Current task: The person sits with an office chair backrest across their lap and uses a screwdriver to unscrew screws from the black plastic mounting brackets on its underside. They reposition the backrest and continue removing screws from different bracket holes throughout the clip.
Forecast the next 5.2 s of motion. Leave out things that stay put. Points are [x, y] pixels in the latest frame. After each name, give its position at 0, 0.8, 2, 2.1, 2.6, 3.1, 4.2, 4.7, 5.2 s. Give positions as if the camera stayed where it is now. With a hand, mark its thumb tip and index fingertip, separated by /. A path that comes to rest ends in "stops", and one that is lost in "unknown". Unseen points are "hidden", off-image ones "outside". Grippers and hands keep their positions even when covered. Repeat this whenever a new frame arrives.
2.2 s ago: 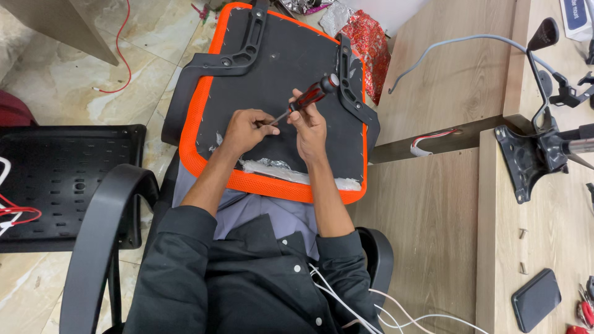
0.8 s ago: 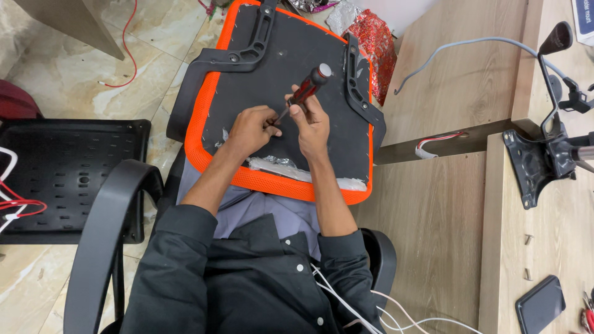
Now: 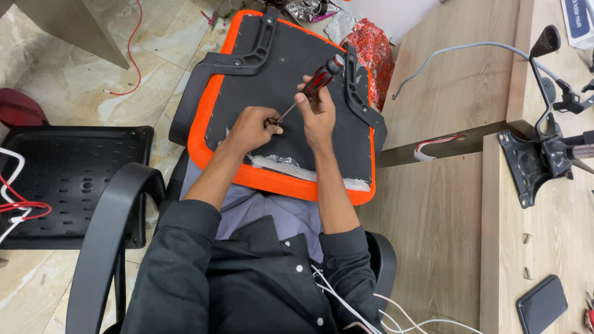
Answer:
red and black screwdriver: [311, 88] [311, 89] [317, 100] [318, 100] [320, 105] [319, 104] [318, 100] [321, 100] [317, 97]
left hand: [278, 129]/[278, 121] [280, 132]/[278, 126] [286, 135]/[284, 124] stops
right hand: [298, 96]/[305, 79] [296, 103]/[310, 78] [303, 110]/[306, 90] [305, 109]/[308, 90] [308, 113]/[310, 95] [308, 114]/[310, 96] [306, 110]/[306, 94] [310, 108]/[305, 93] [300, 112]/[301, 95]

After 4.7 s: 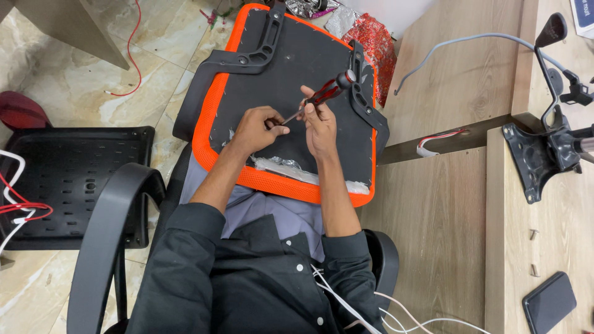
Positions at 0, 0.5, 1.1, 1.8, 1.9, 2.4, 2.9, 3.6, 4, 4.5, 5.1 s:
right hand: [308, 105]/[303, 89] [298, 109]/[299, 92] [305, 107]/[305, 91] [307, 108]/[311, 85] [310, 108]/[319, 83] [309, 108]/[318, 83] [309, 108]/[310, 87] [309, 109]/[307, 90] [306, 109]/[304, 91] [293, 114]/[301, 93] [289, 115]/[294, 97]

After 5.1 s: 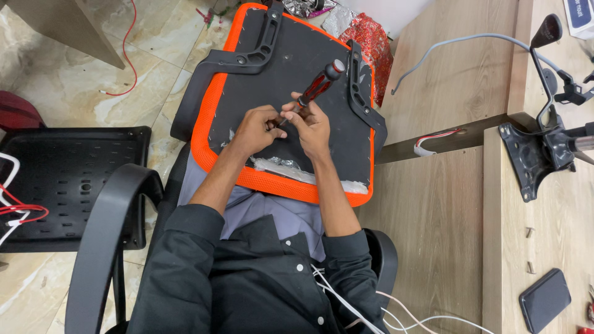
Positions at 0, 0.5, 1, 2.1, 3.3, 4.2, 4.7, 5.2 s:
right hand: [288, 114]/[292, 96] [287, 115]/[295, 93] [294, 107]/[296, 92] [305, 108]/[310, 85] [308, 106]/[314, 85] [303, 109]/[305, 87] [304, 105]/[313, 82] [310, 104]/[322, 80]

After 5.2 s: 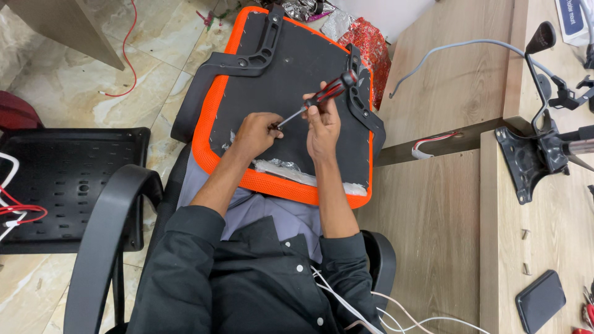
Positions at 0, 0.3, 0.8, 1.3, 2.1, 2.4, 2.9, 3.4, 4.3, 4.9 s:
red and black screwdriver: [318, 98] [326, 100] [331, 100] [330, 101] [319, 98] [319, 98] [319, 98] [320, 100] [321, 104] [315, 101]
right hand: [311, 106]/[322, 83] [322, 102]/[331, 86] [324, 102]/[344, 88] [323, 104]/[342, 88] [306, 108]/[322, 87] [303, 109]/[317, 90] [309, 107]/[321, 88] [305, 107]/[317, 91] [302, 112]/[311, 91] [300, 115]/[309, 91]

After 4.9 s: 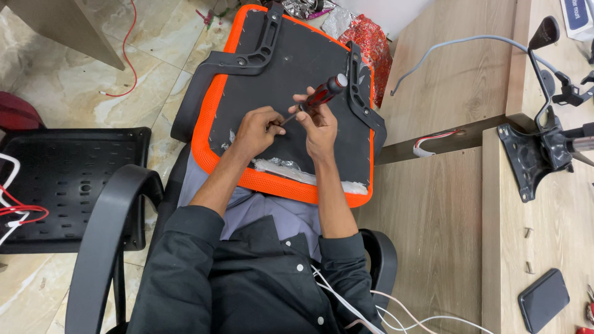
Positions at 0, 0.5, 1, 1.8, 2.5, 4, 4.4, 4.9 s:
right hand: [299, 114]/[308, 90] [299, 112]/[311, 88] [300, 109]/[311, 87] [306, 108]/[315, 87] [303, 107]/[316, 90] [304, 108]/[313, 88] [307, 107]/[317, 86] [311, 107]/[318, 85]

